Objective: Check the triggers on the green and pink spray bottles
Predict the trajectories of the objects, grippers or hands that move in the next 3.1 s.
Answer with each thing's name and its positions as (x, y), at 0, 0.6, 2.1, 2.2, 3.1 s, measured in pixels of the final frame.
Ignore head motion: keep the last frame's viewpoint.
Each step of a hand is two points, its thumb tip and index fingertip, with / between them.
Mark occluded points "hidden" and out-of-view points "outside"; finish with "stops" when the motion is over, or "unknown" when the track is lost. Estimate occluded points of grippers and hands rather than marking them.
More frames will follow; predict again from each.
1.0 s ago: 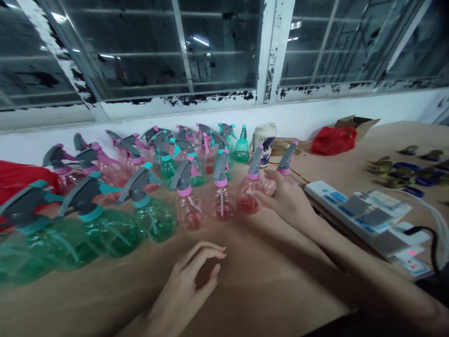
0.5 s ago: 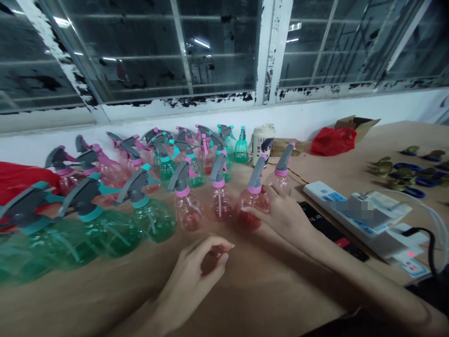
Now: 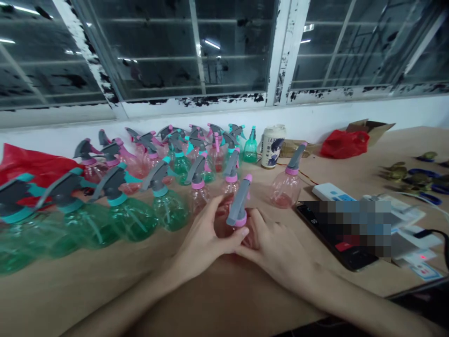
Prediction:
pink spray bottle with grey trigger head: (236, 226) (180, 251) (191, 237) stops
left hand: (244, 229)/(236, 198) (188, 228)/(191, 224) (197, 224)/(200, 219) unknown
right hand: (230, 242)/(245, 220) (221, 253)/(220, 228) (243, 244)/(235, 230) (244, 241)/(239, 226) (245, 238)/(244, 221)

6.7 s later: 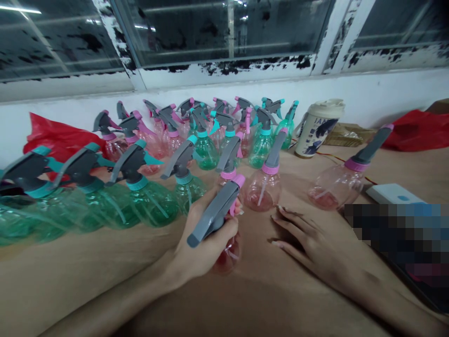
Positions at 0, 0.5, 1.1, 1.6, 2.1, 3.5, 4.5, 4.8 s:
pink spray bottle with grey trigger head: (222, 237) (223, 236) (223, 236) (224, 238) (226, 242) (307, 187) (301, 178) (301, 178)
pink spray bottle with grey trigger head: (343, 180) (343, 180) (343, 180) (343, 180) (343, 180) (343, 180) (341, 176) (355, 176)
right hand: (279, 242)/(275, 219) (279, 243)/(275, 218) (279, 244)/(276, 219) (279, 244)/(276, 218) (283, 255)/(278, 226) (301, 198)/(316, 177) (343, 170)/(349, 160) (365, 169)/(363, 161)

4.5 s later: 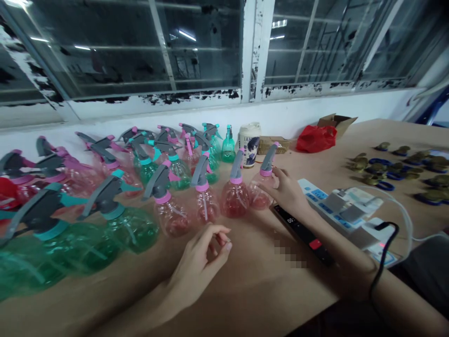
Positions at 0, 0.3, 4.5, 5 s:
pink spray bottle with grey trigger head: (263, 185) (266, 185) (143, 277) (144, 275)
left hand: (226, 246)/(229, 237) (222, 254)/(225, 249) (143, 258)/(138, 262) (144, 258)/(151, 249)
right hand: (259, 182)/(266, 172) (266, 180)/(268, 173) (209, 276)/(198, 258) (210, 278)/(199, 258)

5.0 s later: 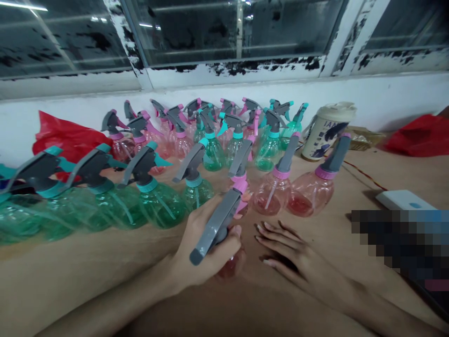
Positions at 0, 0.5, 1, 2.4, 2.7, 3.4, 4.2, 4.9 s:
pink spray bottle with grey trigger head: (227, 244) (225, 243) hidden (223, 244) (223, 244) (223, 244) (215, 246) (220, 249)
right hand: (270, 263)/(257, 239) (271, 264)/(257, 238) (270, 263)/(256, 238) (270, 264)/(256, 240) (271, 266)/(256, 240) (270, 268)/(257, 241) (271, 267)/(257, 241) (272, 273)/(258, 237)

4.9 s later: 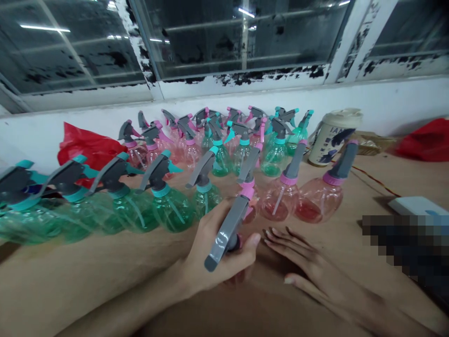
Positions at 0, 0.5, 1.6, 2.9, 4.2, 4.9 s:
pink spray bottle with grey trigger head: (236, 250) (251, 261) (387, 182) (369, 199) stops
left hand: (252, 237)/(250, 214) (276, 246)/(271, 219) (292, 280)/(297, 248) (125, 308)/(133, 282) unknown
right hand: (282, 279)/(267, 242) (275, 312)/(266, 243) (376, 189)/(382, 168) (252, 278)/(245, 246) outside outside/(196, 253)

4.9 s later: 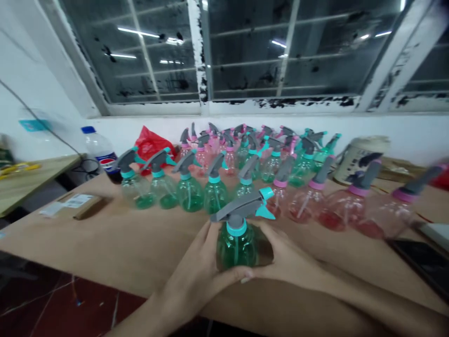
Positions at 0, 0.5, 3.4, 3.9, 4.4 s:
green spray bottle with grey trigger head: (236, 242) (278, 232) (286, 213) (289, 211) (282, 216)
left hand: (249, 270)/(235, 224) (289, 236)/(294, 199) (275, 219)/(273, 215) (275, 223)/(282, 214) (273, 222)/(276, 211)
right hand: (247, 278)/(242, 221) (271, 275)/(258, 220) (288, 254)/(278, 234) stops

